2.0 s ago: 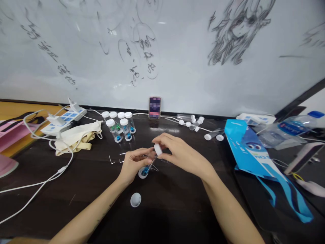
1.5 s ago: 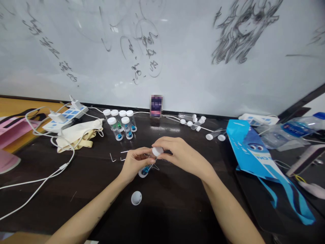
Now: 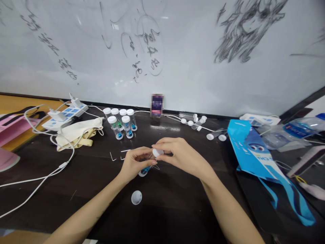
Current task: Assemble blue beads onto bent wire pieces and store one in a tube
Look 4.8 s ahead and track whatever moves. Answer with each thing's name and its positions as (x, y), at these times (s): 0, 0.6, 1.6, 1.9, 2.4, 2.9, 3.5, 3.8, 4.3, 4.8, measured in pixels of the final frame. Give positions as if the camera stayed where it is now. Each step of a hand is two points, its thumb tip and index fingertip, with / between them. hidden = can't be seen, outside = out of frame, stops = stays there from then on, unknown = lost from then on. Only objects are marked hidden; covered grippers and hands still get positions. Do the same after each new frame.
clear tube containing a blue bead: (146, 167) (146, 167) (147, 165) (147, 165) (142, 134) (140, 130) (137, 129) stops
white tube cap: (157, 152) (157, 151) (156, 154) (155, 153) (141, 123) (140, 119) (136, 120) stops
empty clear tube with white base: (215, 134) (215, 134) (215, 134) (215, 134) (215, 134) (215, 134) (218, 131) (218, 131) (166, 129) (153, 135)
left hand: (158, 163)/(157, 153) (157, 162)/(157, 151) (156, 162)/(156, 150) (156, 162)/(154, 151) (145, 130)/(140, 119) (144, 124)/(143, 118) (139, 123)/(138, 119) (139, 123)/(141, 118) (138, 118)/(139, 114) (122, 113)/(124, 111)
right hand: (157, 156)/(154, 156) (156, 156)/(151, 154) (161, 155)/(154, 156) (162, 154)/(150, 153) (193, 124)/(191, 117) (198, 131)/(193, 125) (201, 128)/(197, 125) (203, 128)/(199, 125) (178, 123)/(173, 122) (159, 125)/(157, 126)

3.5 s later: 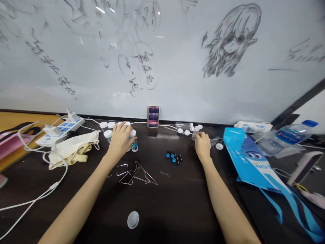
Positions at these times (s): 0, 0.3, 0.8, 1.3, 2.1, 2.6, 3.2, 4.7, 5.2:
empty clear tube with white base: (213, 142) (213, 141) (162, 141) (149, 148) stops
blue metal bead: hidden hidden hidden hidden (168, 156) (168, 166) (146, 193) stops
left hand: (136, 136)/(134, 132) (135, 136)/(137, 131) (133, 132)/(134, 128) (117, 131)/(118, 128) (124, 146)/(127, 143) (129, 165)/(132, 164) (131, 168)/(135, 166) (119, 163)/(121, 167) (124, 164)/(127, 165)
right hand: (197, 138)/(194, 134) (199, 138)/(195, 134) (173, 134)/(169, 133) (155, 137)/(153, 138) (169, 157)/(167, 156) (168, 167)/(166, 167) (145, 198)/(143, 194) (176, 166)/(169, 159) (165, 175)/(158, 169)

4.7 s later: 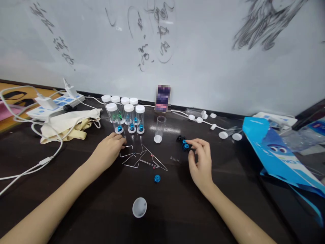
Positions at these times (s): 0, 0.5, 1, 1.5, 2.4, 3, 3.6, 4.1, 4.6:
small silver hex key: hidden hidden (168, 168) (173, 162) (174, 162) (175, 161) (181, 158) (181, 156) (158, 192)
thin metal pin with red tip: hidden hidden hidden hidden (155, 168) (155, 174) (156, 179) stops
left hand: (124, 143)/(126, 148) (130, 143)/(134, 146) (159, 169)/(159, 168) (157, 168)/(155, 171) (155, 170)/(150, 174) (155, 175)/(150, 177) (147, 151)/(144, 158) unknown
right hand: (193, 151)/(186, 142) (180, 159)/(173, 152) (171, 164)/(169, 169) (175, 155)/(173, 162) (176, 154)/(174, 161) (179, 154)/(175, 160) (186, 151)/(181, 157) (187, 151)/(183, 155) (170, 185)/(162, 188)

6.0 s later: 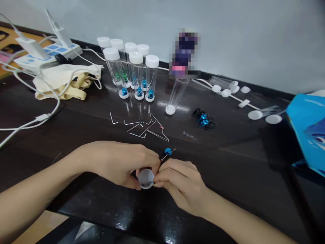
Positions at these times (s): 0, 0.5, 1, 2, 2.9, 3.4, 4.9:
blue metal bead: (168, 151) (168, 151) (168, 151) (169, 153) (160, 135) (160, 133) (162, 139)
small silver hex key: (153, 182) (150, 178) (149, 173) (194, 138) (183, 141) (179, 142) (169, 146)
thin metal pin with red tip: (168, 154) (168, 154) (168, 154) (164, 156) (163, 119) (164, 116) (165, 131)
small white cup of screws: (146, 178) (144, 175) (143, 172) (145, 174) stops
left hand: (139, 185)/(148, 184) (138, 182)/(146, 181) (136, 182)/(146, 176) (170, 156)/(174, 154) (166, 143)/(168, 134) (166, 140)/(165, 131) (165, 142)/(171, 143)
right hand: (158, 179)/(156, 185) (159, 174)/(153, 180) (159, 170)/(156, 175) (194, 143)/(194, 147) (186, 146)/(187, 150) (184, 148)/(184, 151) (175, 151)/(175, 159)

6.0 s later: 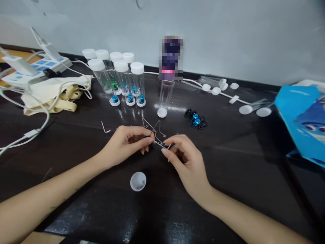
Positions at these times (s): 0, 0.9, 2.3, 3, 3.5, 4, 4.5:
thin metal pin with red tip: (155, 128) (156, 129) (148, 129) (149, 131) (147, 132) (151, 133) (147, 128)
right hand: (165, 150)/(164, 148) (170, 145)/(163, 146) (173, 145)/(166, 140) (175, 146)/(163, 146) (173, 148)/(163, 148) (172, 150)/(161, 148) (172, 148)/(163, 140)

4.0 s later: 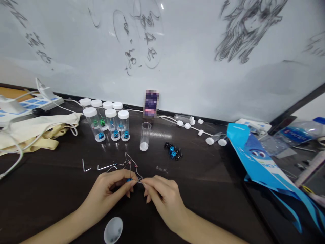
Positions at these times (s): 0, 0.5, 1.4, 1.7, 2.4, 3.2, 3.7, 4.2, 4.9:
left hand: (136, 183)/(138, 186) (134, 172)/(135, 178) (134, 178)/(136, 182) (135, 180)/(137, 184) (138, 180)/(137, 186) (138, 182)/(138, 187) (138, 178)/(137, 185) (137, 176)/(137, 184) (137, 180)/(137, 185)
right hand: (148, 185)/(139, 185) (148, 183)/(140, 176) (147, 187)/(138, 182) (148, 185)/(139, 183) (145, 184)/(141, 184) (145, 186)/(139, 188) (144, 187)/(138, 180) (146, 187)/(135, 176) (147, 188)/(135, 182)

